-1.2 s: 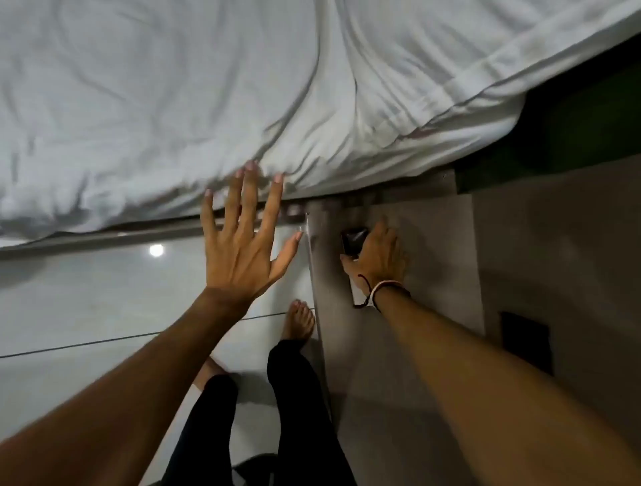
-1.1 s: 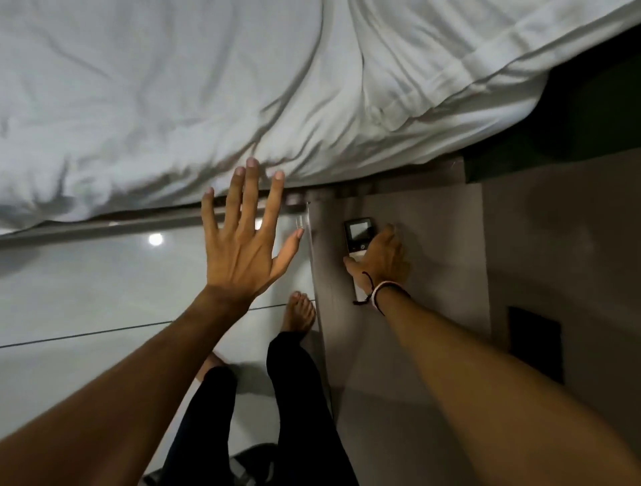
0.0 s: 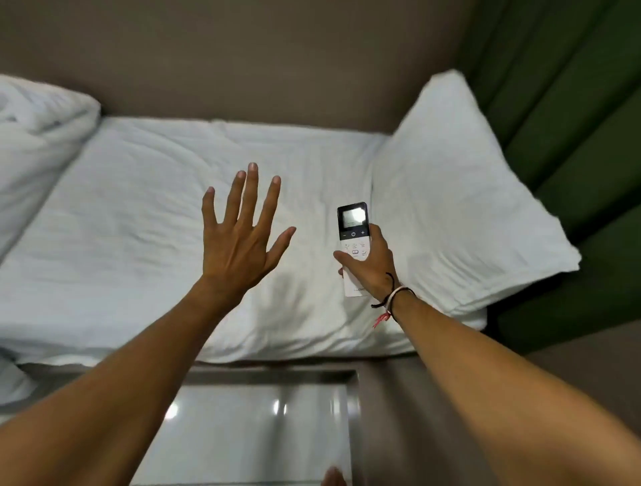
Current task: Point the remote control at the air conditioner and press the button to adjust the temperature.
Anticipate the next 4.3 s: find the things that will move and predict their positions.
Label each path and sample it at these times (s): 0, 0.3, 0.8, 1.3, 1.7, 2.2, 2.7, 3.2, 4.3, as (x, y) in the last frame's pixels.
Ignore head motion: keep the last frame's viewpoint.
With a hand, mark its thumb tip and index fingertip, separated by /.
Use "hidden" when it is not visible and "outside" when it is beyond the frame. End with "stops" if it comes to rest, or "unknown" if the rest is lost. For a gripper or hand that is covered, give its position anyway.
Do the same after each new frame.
white air conditioner remote with black display: (356, 250) (245, 92) hidden hidden hidden hidden hidden hidden hidden
left hand: (289, 223)/(270, 175) (103, 50)/outside unknown
right hand: (338, 256)/(353, 237) (239, 85)/(243, 79) unknown

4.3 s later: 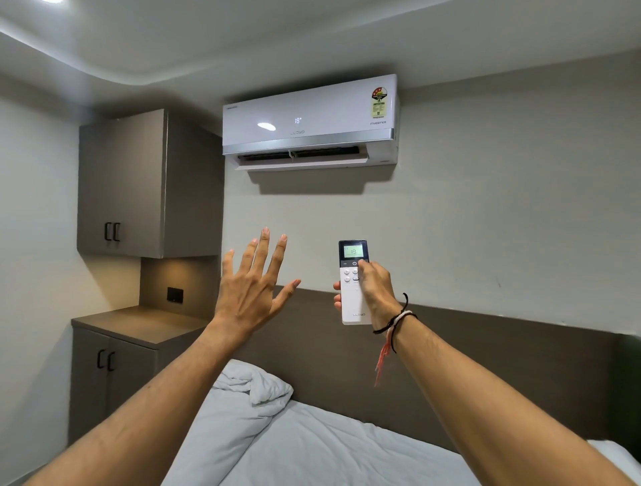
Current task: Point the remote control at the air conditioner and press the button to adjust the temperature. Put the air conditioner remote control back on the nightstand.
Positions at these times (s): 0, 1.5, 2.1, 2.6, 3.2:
white air conditioner remote with black display: (355, 283) (364, 286) (412, 338) outside outside
left hand: (299, 280)/(281, 239) (306, 281)/(289, 242) (353, 326)/(337, 289) outside/(421, 469) outside
right hand: (360, 263)/(350, 274) (345, 279)/(369, 257) (392, 327)/(403, 318) outside outside

